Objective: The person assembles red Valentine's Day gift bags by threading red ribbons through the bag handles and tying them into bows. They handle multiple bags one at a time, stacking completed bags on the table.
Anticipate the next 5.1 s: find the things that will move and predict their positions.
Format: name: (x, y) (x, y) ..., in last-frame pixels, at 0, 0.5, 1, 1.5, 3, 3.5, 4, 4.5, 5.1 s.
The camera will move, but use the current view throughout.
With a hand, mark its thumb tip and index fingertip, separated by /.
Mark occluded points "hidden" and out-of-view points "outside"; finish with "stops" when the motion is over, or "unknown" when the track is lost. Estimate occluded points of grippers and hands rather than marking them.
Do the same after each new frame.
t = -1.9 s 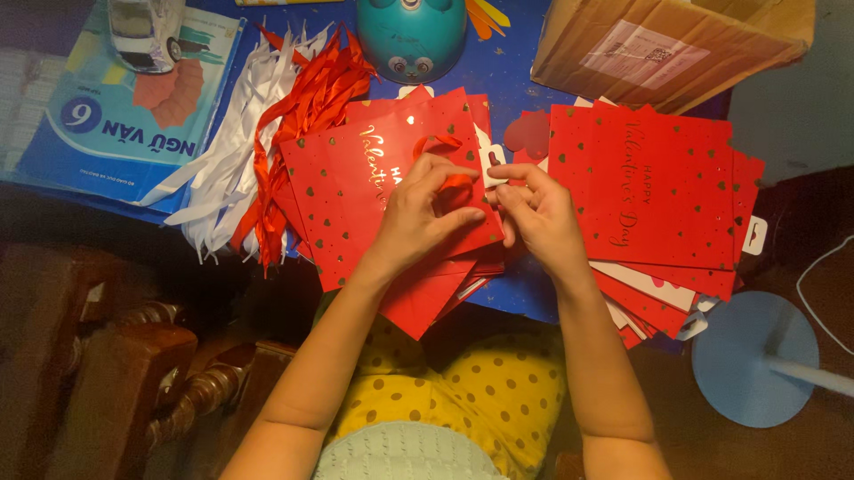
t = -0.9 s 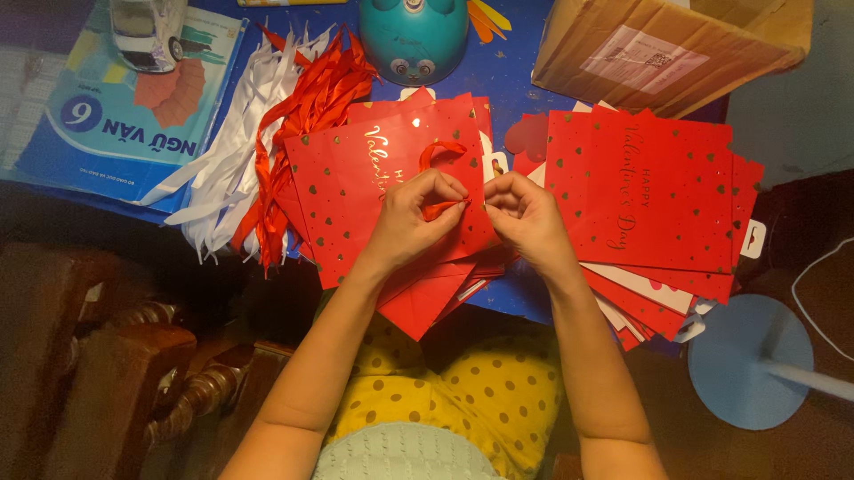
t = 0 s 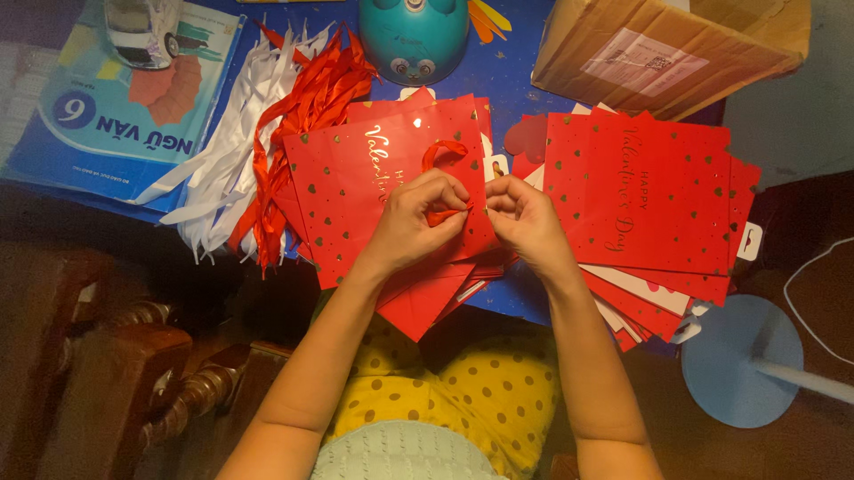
red Valentine's gift bag: (390, 192) (392, 191) (392, 192) (393, 199) (404, 206) (403, 204) (403, 204) (402, 205) (420, 204)
red ribbon handle: (434, 153) (433, 158) (438, 169) (440, 175) (446, 199) (442, 200) (440, 201) (444, 197) (362, 204)
left hand: (460, 214)/(456, 210) (459, 212)/(455, 207) (449, 218)/(451, 218) (459, 185)/(447, 156) (469, 192)/(470, 183) (472, 196)/(470, 180) (464, 191)/(469, 181) (462, 187)/(461, 183) (340, 149)/(339, 141)
right hand: (485, 209)/(482, 198) (485, 213)/(475, 211) (504, 182)/(482, 188) (484, 213)/(483, 204) (494, 193)/(489, 187) (494, 193)/(492, 188) (487, 193)/(483, 184) (485, 191)/(484, 187) (496, 184)/(493, 192)

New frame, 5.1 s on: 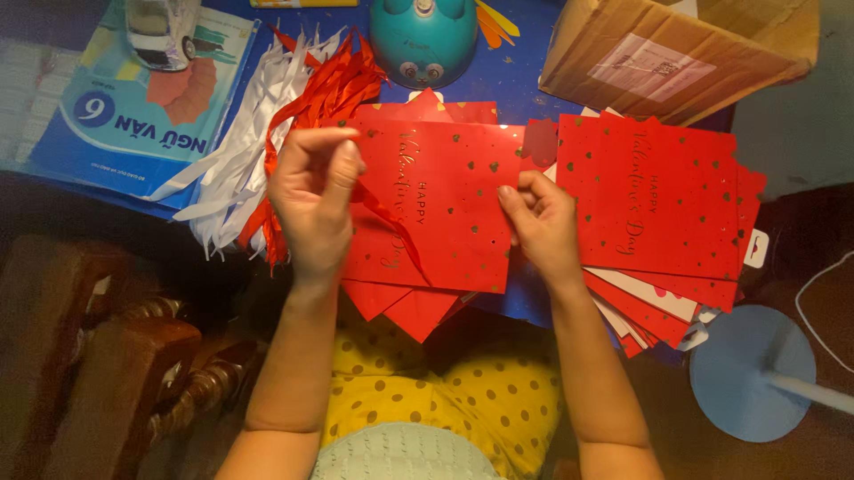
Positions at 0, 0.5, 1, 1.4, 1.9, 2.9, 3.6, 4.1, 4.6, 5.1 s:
red Valentine's gift bag: (427, 205) (502, 139) (415, 177) (393, 183) (387, 184) (387, 186) (408, 183) stops
red ribbon handle: (371, 203) (291, 109) hidden hidden hidden hidden hidden hidden hidden hidden
red ribbon handle: hidden hidden hidden (467, 181) (474, 188) (449, 165) (440, 154) (436, 156) stops
left hand: (351, 149)/(350, 141) (311, 33)/(301, 9) (283, 99)/(286, 95) (406, 180)/(402, 171) (478, 219)/(462, 212) (467, 226)/(464, 187) (477, 192)/(470, 192) (467, 196)/(461, 196) stops
right hand: (503, 187)/(500, 194) (598, 176)/(601, 186) (539, 214)/(522, 199) (514, 226)/(490, 210) (514, 204)/(501, 193) (462, 217)/(466, 210) (514, 184)/(520, 192) (486, 212)/(492, 200) (480, 204)/(488, 197) (480, 206)/(482, 202)

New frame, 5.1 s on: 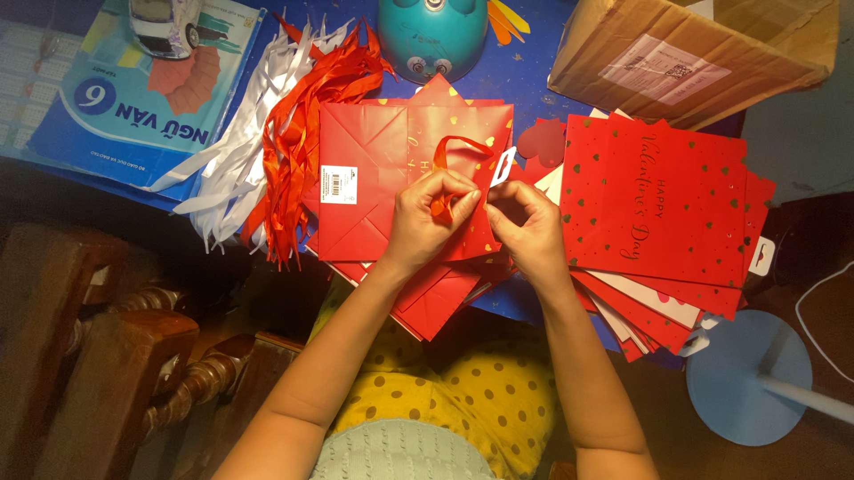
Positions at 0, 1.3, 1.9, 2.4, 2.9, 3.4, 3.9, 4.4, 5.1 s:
red Valentine's gift bag: (414, 181) (416, 182) (400, 176) (390, 188) (393, 195) (416, 200) (408, 196) stops
red ribbon handle: (442, 155) (442, 157) (424, 136) (455, 159) (458, 184) (446, 204) (464, 191) (452, 187) (453, 192)
left hand: (474, 197)/(469, 194) (470, 190)/(465, 193) (454, 192)/(464, 176) (457, 169)/(450, 112) (475, 188)/(475, 163) (447, 171)/(465, 165) (485, 185)/(493, 170) (478, 179)/(479, 170) (483, 191)/(483, 181)
right hand: (487, 206)/(489, 203) (500, 209)/(495, 201) (505, 192)/(517, 152) (466, 229)/(474, 217) (492, 201)/(499, 172) (506, 193)/(517, 167) (514, 187)/(504, 178) (492, 198)/(498, 175) (494, 192)/(496, 183)

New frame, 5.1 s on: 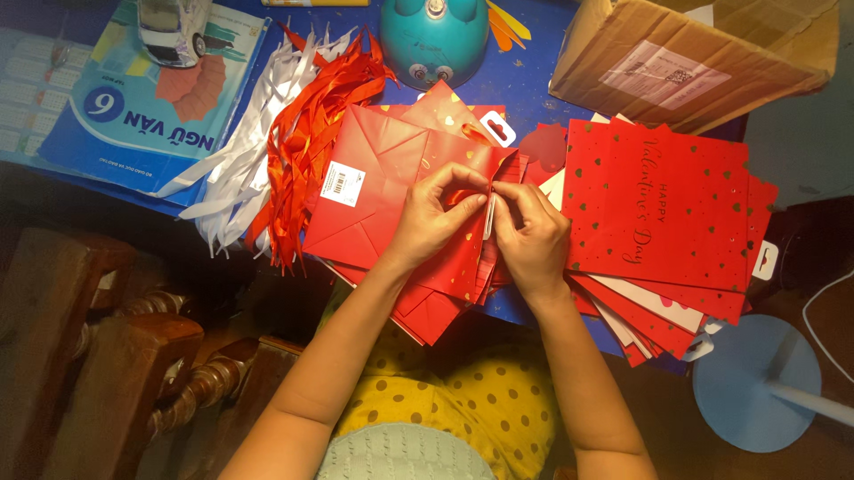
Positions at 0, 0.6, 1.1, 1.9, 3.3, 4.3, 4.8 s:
red Valentine's gift bag: (406, 203) (406, 203) (410, 204) (386, 206) (395, 202) (401, 203) (462, 195)
red ribbon handle: (455, 197) (446, 193) (452, 206) (389, 190) (286, 228) (308, 171) hidden
left hand: (484, 195)/(484, 186) (476, 183)/(471, 182) (468, 176)/(464, 181) (488, 201)/(490, 186) (280, 153)/(266, 133) (449, 200)/(417, 144) (409, 171)/(389, 125)
right hand: (496, 196)/(497, 188) (498, 201)/(502, 199) (505, 195)/(501, 188) (496, 203)/(494, 194) (483, 227)/(511, 185) (493, 217)/(514, 215) (564, 196)/(566, 193)

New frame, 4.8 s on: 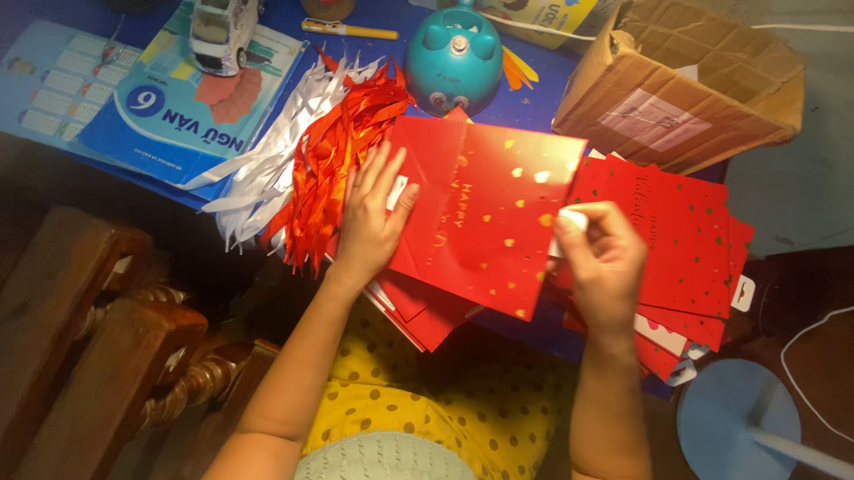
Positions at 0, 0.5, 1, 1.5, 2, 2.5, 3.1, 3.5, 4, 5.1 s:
red Valentine's gift bag: (470, 213) (689, 228) (633, 259) (643, 252) stops
red Valentine's gift bag: (457, 140) (457, 140) (457, 140) (425, 220) (418, 227) (423, 227) stops
red ribbon handle: (486, 168) (486, 168) (486, 168) (486, 168) (486, 168) (500, 210) (466, 215) (484, 206) (481, 197) (490, 206)
left hand: (420, 190)/(404, 148) (574, 323)/(586, 261) (571, 354)/(590, 305) (503, 274)/(486, 213) (483, 247)/(475, 234) (497, 232)/(485, 232) (467, 185)/(472, 190) (490, 243)/(483, 231) (479, 222)/(474, 219) (479, 235)/(481, 230)
right hand: (561, 221)/(563, 219) (810, 276)/(829, 260) (644, 256)/(645, 249) (516, 230)/(528, 201) (511, 237)/(511, 227) (509, 242)/(509, 227) (489, 245)/(497, 226) (500, 242)/(502, 219) (512, 225)/(510, 228) (498, 239)/(499, 235)

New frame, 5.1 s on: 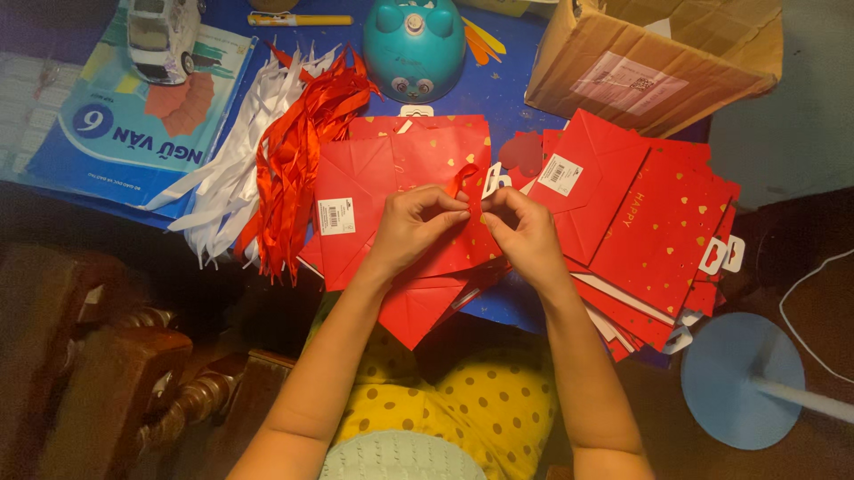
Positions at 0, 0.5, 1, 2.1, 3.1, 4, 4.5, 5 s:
red Valentine's gift bag: (406, 207) (407, 207) (410, 210) (417, 220) (417, 219) (416, 220) (419, 219) (425, 215)
red ribbon handle: (468, 183) (454, 181) (449, 175) (472, 193) (452, 191) (443, 191) (449, 186) (300, 191)
left hand: (463, 214)/(465, 208) (457, 190)/(456, 187) (467, 175)/(458, 152) (482, 205)/(468, 188) (472, 198)/(465, 190) (466, 195)/(462, 190) (461, 190)/(462, 188) (354, 200)/(341, 184)
right hand: (484, 216)/(485, 211) (488, 207)/(489, 201) (492, 203)/(491, 192) (511, 190)/(493, 192) (492, 198)/(493, 189) (496, 196)/(489, 188) (504, 186)/(494, 182) (550, 160)/(519, 156)

